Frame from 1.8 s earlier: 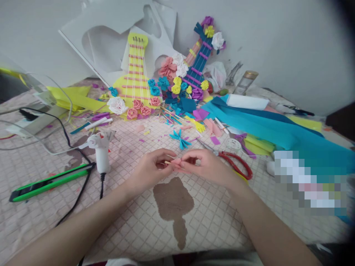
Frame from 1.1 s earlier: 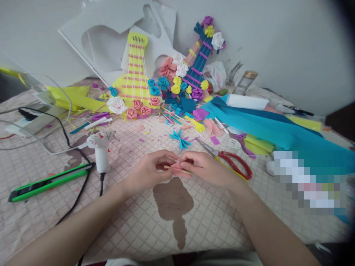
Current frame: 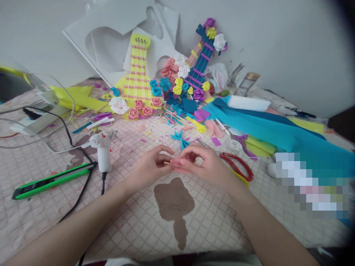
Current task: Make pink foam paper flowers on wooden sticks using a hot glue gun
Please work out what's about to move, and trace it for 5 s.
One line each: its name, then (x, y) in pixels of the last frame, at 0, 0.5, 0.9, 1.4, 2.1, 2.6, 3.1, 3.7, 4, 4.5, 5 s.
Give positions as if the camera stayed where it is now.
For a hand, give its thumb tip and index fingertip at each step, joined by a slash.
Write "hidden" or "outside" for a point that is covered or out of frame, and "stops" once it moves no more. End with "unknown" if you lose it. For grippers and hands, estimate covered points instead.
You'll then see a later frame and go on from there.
pink foam flower: (179, 165) (175, 162) (177, 162) (176, 161) (182, 154) (182, 157) (179, 161) (178, 164) stops
white hot glue gun: (103, 149) (103, 149) (103, 149) (103, 149) (101, 145) (133, 184) (159, 201) (163, 199) stops
left hand: (175, 167)/(173, 156) (174, 160)/(171, 154) (173, 158)/(174, 156) (115, 162)/(109, 162) (111, 154)/(107, 160) (133, 198)/(133, 186) (142, 206)/(147, 194) (145, 204)/(149, 195) (144, 203)/(148, 194) (142, 202)/(148, 196) (144, 200)/(145, 198)
right hand: (181, 161)/(179, 160) (180, 161)/(173, 162) (180, 160)/(176, 163) (182, 156)/(178, 159) (189, 150)/(185, 152) (185, 152)/(183, 155) (182, 157)/(178, 159) (182, 159)/(178, 162) stops

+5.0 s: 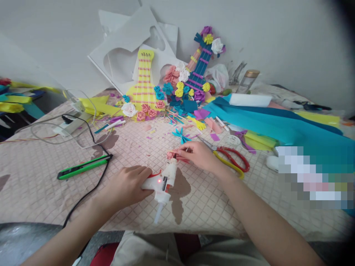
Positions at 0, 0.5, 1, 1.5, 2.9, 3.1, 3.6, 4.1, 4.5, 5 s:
white hot glue gun: (163, 182) (163, 182) (163, 182) (162, 182) (162, 183) (160, 181) (161, 181) (156, 179) (106, 139) (115, 138)
left hand: (148, 182)/(149, 181) (148, 182)/(149, 181) (149, 181)/(147, 182) (147, 181)/(146, 183) (147, 183)/(146, 183) (147, 182)/(147, 181) (148, 182)/(149, 179) (147, 182)/(149, 175) (118, 145)/(114, 156) (124, 141)/(119, 148)

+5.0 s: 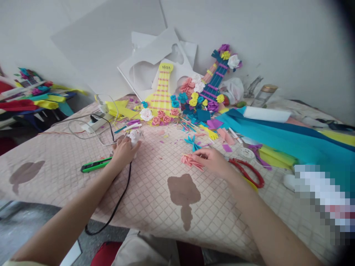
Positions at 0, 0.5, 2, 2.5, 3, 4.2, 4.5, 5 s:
pink foam flower: (191, 160) (190, 161) (182, 162) (182, 163) (181, 162) (180, 157) (182, 157) (182, 158)
thin wooden stick: hidden hidden (183, 160) (183, 161) (182, 161) (196, 157) (209, 145) (195, 144)
left hand: (140, 142)/(134, 148) (133, 152)/(131, 153) (187, 166)/(186, 155) (187, 167)/(186, 161) (186, 165)/(187, 162) (183, 159)/(184, 153) (183, 160)/(185, 153) (183, 162)/(184, 156)
right hand: (192, 156)/(191, 159) (193, 157)/(190, 159) (190, 160)/(187, 162) (187, 162)/(187, 163) (189, 163)/(186, 162) (204, 157)/(203, 157) (210, 143)/(210, 149) (192, 151)/(193, 154)

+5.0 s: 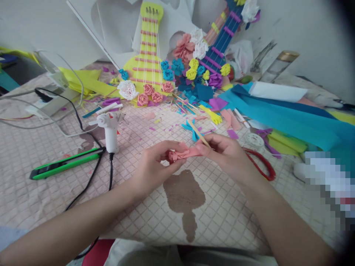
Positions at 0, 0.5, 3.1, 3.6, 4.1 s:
pink foam flower: (182, 154) (184, 156) (181, 156) (186, 158) (196, 161)
thin wooden stick: (199, 134) (201, 132) (212, 165) stops
left hand: (183, 161)/(184, 151) (184, 162)/(187, 158) (185, 161)/(186, 155) (186, 163)/(187, 159) (195, 163)/(197, 160)

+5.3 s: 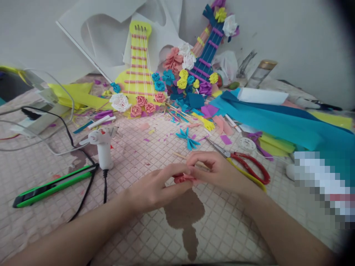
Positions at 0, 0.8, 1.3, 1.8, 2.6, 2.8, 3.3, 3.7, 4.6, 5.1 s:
pink foam flower: (184, 179) (185, 181) (189, 174) (188, 174) (187, 169) (185, 168) stops
thin wooden stick: (180, 157) (181, 156) hidden hidden hidden (174, 153) (174, 153) hidden hidden (175, 153)
left hand: (184, 189)/(195, 179) (185, 189)/(195, 180) (183, 183)/(193, 183) (186, 182)/(191, 172) (187, 174)/(181, 151) (185, 173)/(179, 154) stops
right hand: (186, 171)/(187, 177) (185, 175)/(184, 176) (187, 169)/(187, 172) (187, 162)/(187, 167) (186, 161)/(188, 164) (186, 163)/(188, 164) (185, 166)/(188, 169) (185, 167)/(188, 169) (188, 163)/(189, 168) (188, 163)/(189, 169)

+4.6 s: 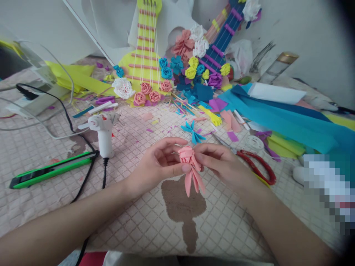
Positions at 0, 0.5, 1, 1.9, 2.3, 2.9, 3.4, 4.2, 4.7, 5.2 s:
pink foam flower: (190, 164) (189, 164) (189, 163) (189, 167) (189, 164) (186, 162) (184, 164) (185, 165) (181, 160) (181, 159)
thin wooden stick: hidden (180, 145) (180, 145) hidden hidden hidden hidden hidden (196, 163) (199, 135)
left hand: (191, 169)/(188, 146) (190, 167)/(187, 146) (189, 166)/(187, 145) (186, 157)/(189, 162) (188, 161)/(188, 167) (188, 158)/(186, 164) (187, 156)/(186, 161) (188, 156)/(186, 160) (183, 150)/(184, 155) (184, 153)/(183, 153)
right hand: (195, 157)/(195, 162) (195, 157)/(196, 164) (195, 158)/(196, 165) (187, 161)/(186, 163) (189, 158)/(186, 154) (182, 168)/(181, 155) (186, 160)/(188, 162) (186, 159)/(185, 162) (196, 158)/(193, 158) (207, 142)/(206, 143)

